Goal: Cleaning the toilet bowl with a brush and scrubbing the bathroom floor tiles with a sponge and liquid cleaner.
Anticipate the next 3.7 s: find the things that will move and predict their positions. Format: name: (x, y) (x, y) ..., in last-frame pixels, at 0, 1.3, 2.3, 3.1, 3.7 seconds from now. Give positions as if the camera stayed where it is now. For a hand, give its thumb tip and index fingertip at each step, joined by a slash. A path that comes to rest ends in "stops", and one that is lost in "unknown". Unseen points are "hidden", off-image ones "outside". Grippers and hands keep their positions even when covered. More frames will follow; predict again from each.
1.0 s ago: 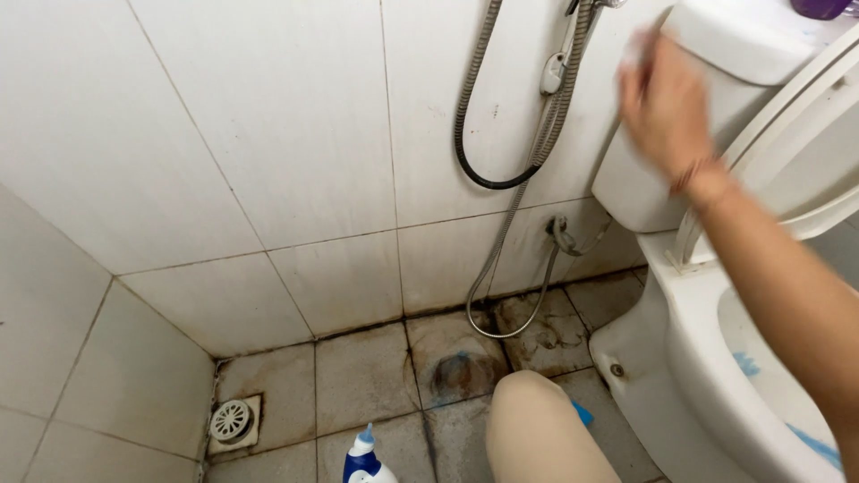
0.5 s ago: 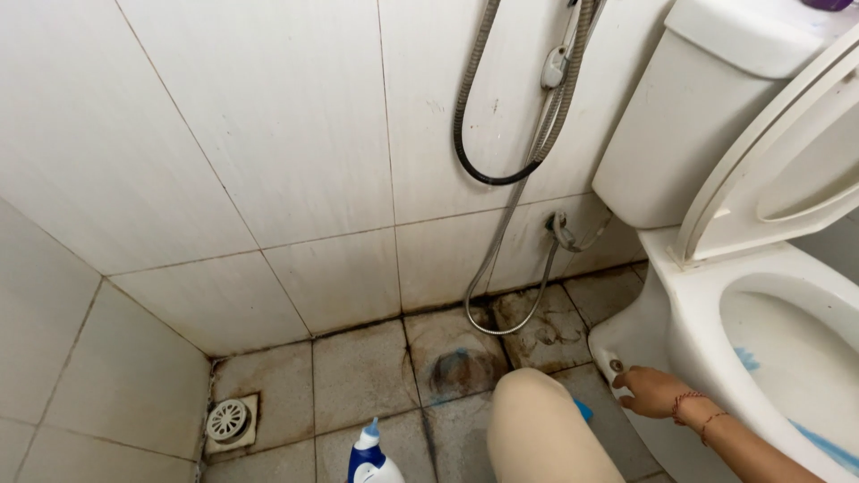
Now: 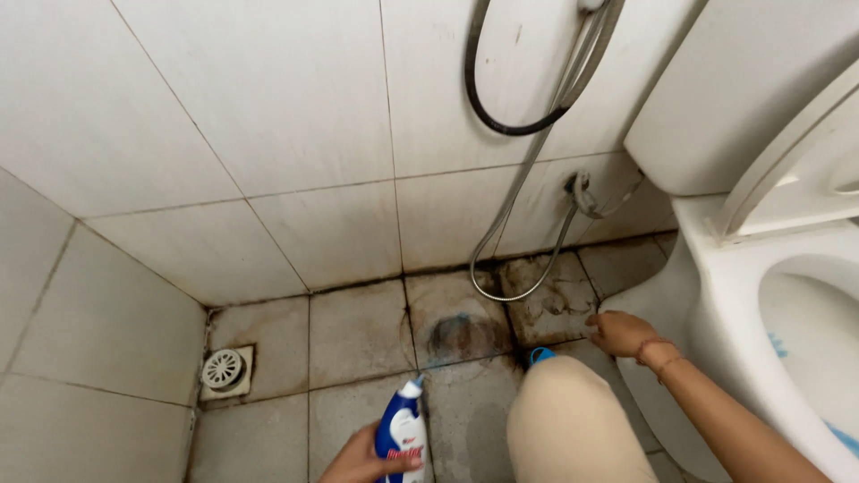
blue and white cleaner bottle: (401, 440) (490, 408) (441, 415) (388, 410) (393, 411)
blue scrub brush: (541, 357) (573, 358) (512, 345) (514, 362) (470, 339)
left hand: (423, 463)/(415, 435) (513, 394)/(484, 387) (465, 411)/(437, 387) (414, 414)/(383, 394) (414, 413)/(389, 391)
right hand: (591, 335)/(589, 323) (565, 371)/(585, 348) (515, 360)/(516, 327) (525, 378)/(512, 346) (476, 354)/(473, 322)

